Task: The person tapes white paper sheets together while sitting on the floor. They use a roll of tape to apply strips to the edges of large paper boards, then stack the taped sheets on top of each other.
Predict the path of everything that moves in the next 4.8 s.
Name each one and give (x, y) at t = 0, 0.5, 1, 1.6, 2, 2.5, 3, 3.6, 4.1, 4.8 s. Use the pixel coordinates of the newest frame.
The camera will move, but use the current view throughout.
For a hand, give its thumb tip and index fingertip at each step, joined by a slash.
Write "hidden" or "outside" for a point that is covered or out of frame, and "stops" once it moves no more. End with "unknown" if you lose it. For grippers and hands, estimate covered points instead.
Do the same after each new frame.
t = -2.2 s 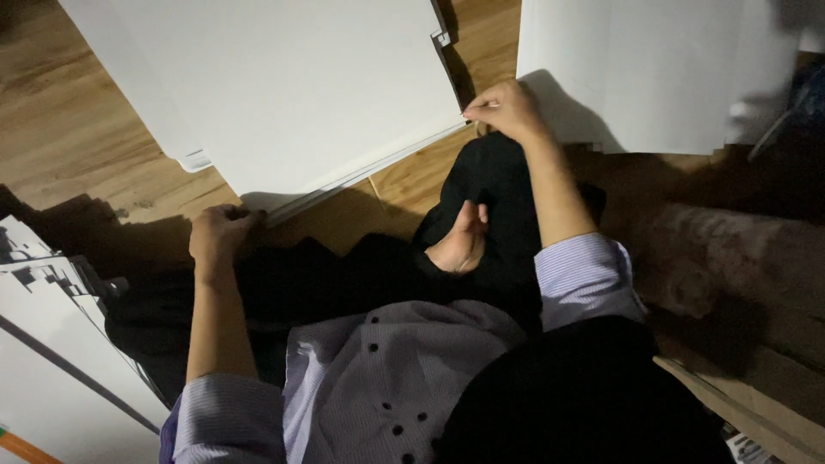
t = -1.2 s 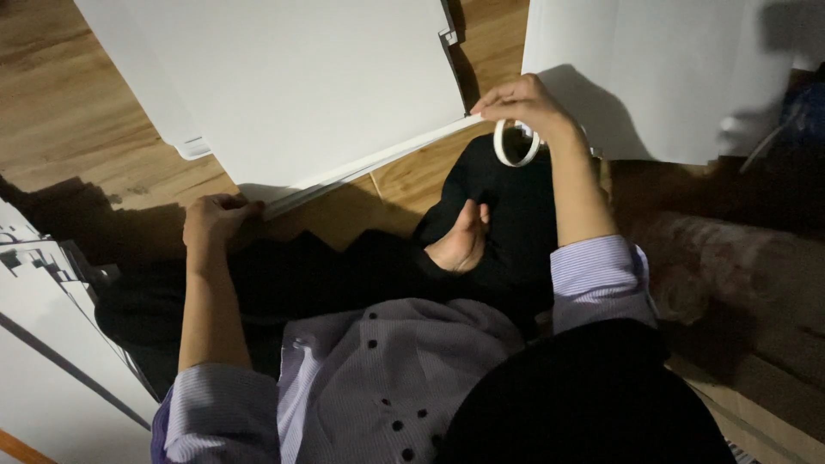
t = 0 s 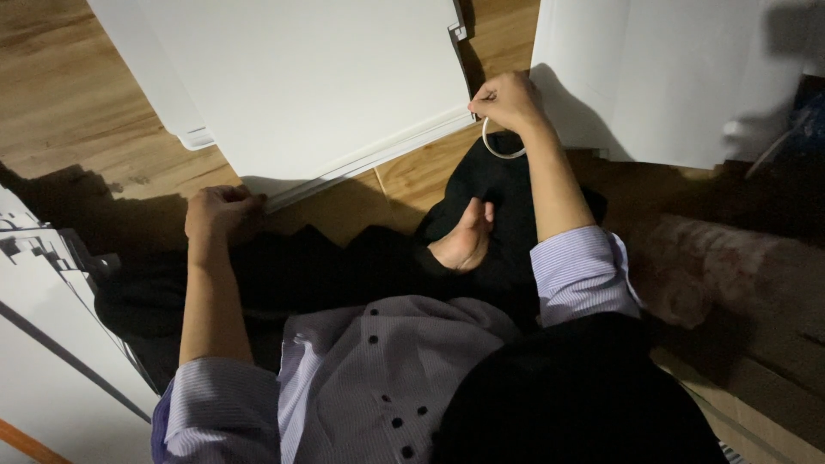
thin white tape roll: (505, 137) (501, 138) (500, 137) (490, 136) (488, 135) (488, 128) (511, 107) (464, 155) (484, 155) (276, 393)
large white paper sheet with colored stripe: (316, 80) (317, 82) (317, 83) (299, 70) (299, 70) (299, 70) (299, 70) (303, 50) (300, 33) (182, 91)
left hand: (263, 198)/(247, 200) (264, 199)/(247, 201) (261, 197)/(246, 200) (367, 201)/(341, 151) (328, 198)/(253, 166) (433, 150)/(447, 108) (442, 127)/(441, 97) (293, 169)/(235, 155) (228, 162)/(229, 173) (135, 237)/(199, 214)
right hand: (469, 107)/(472, 108) (468, 107)/(471, 108) (469, 106)/(470, 108) (467, 103)/(465, 103) (463, 103)/(464, 104) (459, 99)/(459, 103) (458, 95)/(462, 103) (432, 96)/(451, 104) (429, 110)/(464, 87) (135, 294)/(228, 345)

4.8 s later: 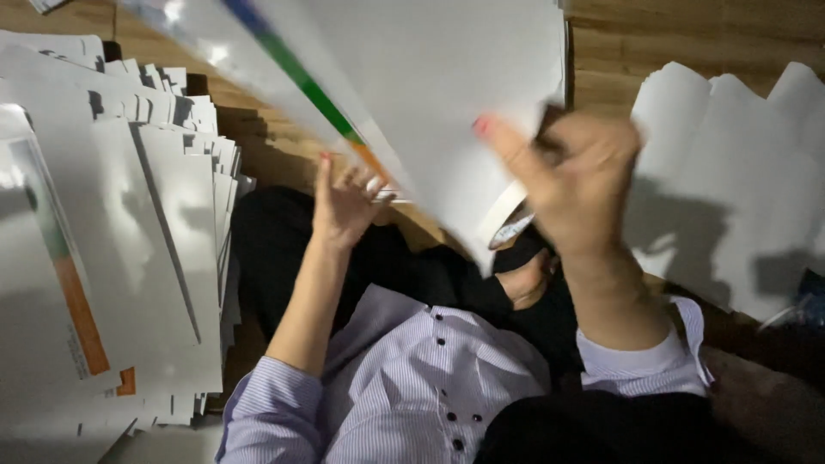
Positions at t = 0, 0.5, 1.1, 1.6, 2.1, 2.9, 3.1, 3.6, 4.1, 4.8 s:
thin white tape roll: (508, 217) (453, 172) (413, 199) (430, 217) (428, 194) (418, 200) (417, 200) (416, 200) hidden hidden
large white paper sheet with colored stripe: (393, 84) (250, 156) (102, 230) stops
right hand: (475, 124)/(502, 173) (438, 117)/(429, 141) (416, 172)/(403, 143) (429, 192)/(419, 161) (408, 181)/(411, 179) (399, 178)/(403, 177) (399, 178)/(402, 176) (396, 177)/(401, 177) (399, 176)/(403, 172) (406, 175)/(404, 168)

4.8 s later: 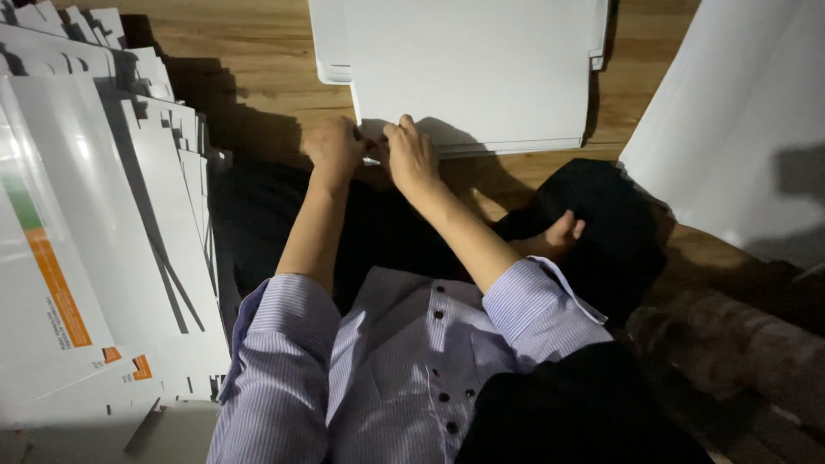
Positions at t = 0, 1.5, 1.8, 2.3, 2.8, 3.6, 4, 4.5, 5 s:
thin white tape roll: hidden (490, 155) (482, 168) (465, 192) (459, 193) (453, 178) (450, 176) (449, 178) (545, 260)
left hand: (361, 143)/(355, 141) (365, 149)/(353, 136) (359, 149)/(351, 139) (364, 149)/(350, 140) (359, 154)/(344, 139) (428, 156)/(423, 151) (428, 153)/(421, 144) (432, 156)/(423, 149) (426, 150)/(423, 145)
right hand: (389, 148)/(386, 139) (436, 170)/(439, 144) (433, 161)/(436, 160) (429, 154)/(424, 158) (427, 154)/(429, 161) (439, 155)/(436, 150) (440, 157)/(438, 152) (436, 157)/(435, 154) (439, 161)/(436, 160)

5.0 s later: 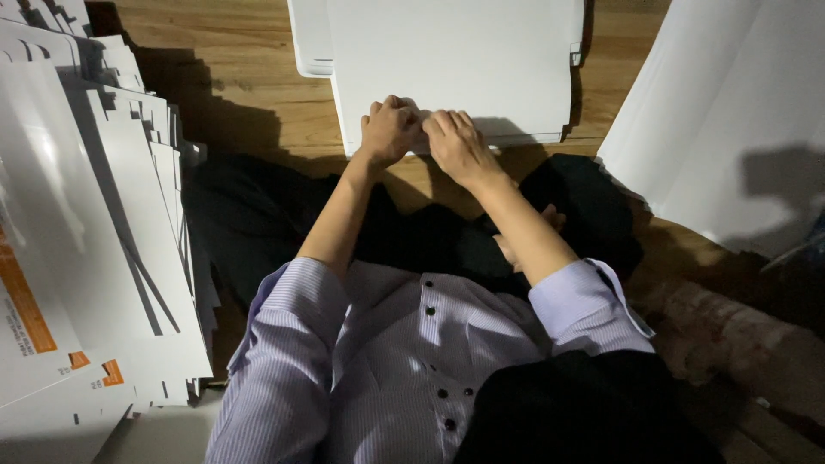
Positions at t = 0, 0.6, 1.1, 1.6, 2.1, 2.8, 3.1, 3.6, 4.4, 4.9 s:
thin white tape roll: (536, 223) (630, 307) (620, 316) stops
left hand: (418, 125)/(415, 121) (420, 83)/(427, 125) (419, 81)/(426, 127) (424, 86)/(419, 117) (370, 126)/(369, 104) (349, 125)/(361, 100) (351, 126)/(361, 100) (408, 166)/(407, 131) (392, 165)/(382, 129) (417, 175)/(392, 114)
right hand: (433, 132)/(430, 131) (654, 254)/(649, 253) (429, 136)/(436, 137) (425, 138)/(433, 146) (422, 133)/(427, 131) (419, 129)/(425, 133) (420, 129)/(425, 132) (419, 132)/(426, 130) (421, 155)/(420, 130) outside

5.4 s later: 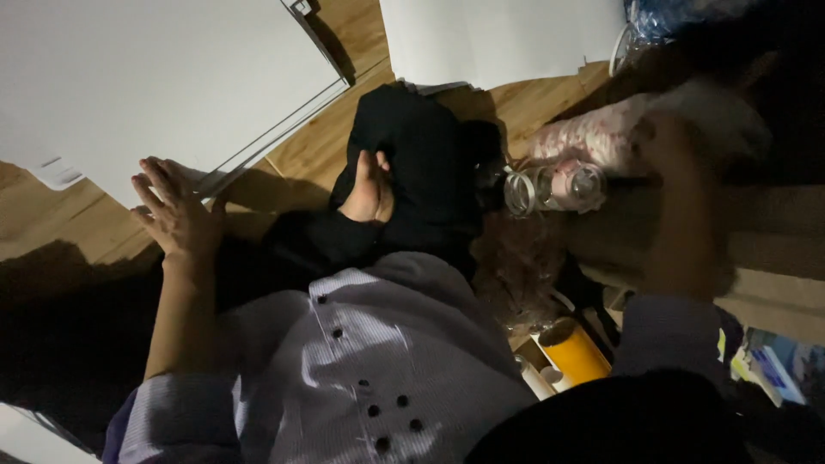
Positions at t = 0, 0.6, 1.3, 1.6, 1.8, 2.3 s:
thin white tape roll: (520, 193) (512, 171) (514, 112) stops
clear plastic bag of pink and white scraps: (638, 135) (652, 108) (652, 108) (652, 108) (637, 115) (645, 113)
left hand: (227, 193)/(158, 162) (206, 173)/(159, 152) (219, 190)/(182, 173) (213, 185)/(187, 162) (214, 184)/(181, 174) (219, 178)/(181, 170)
right hand: (633, 137)/(644, 128) (519, 141)/(517, 150) (619, 69)/(618, 74) unknown

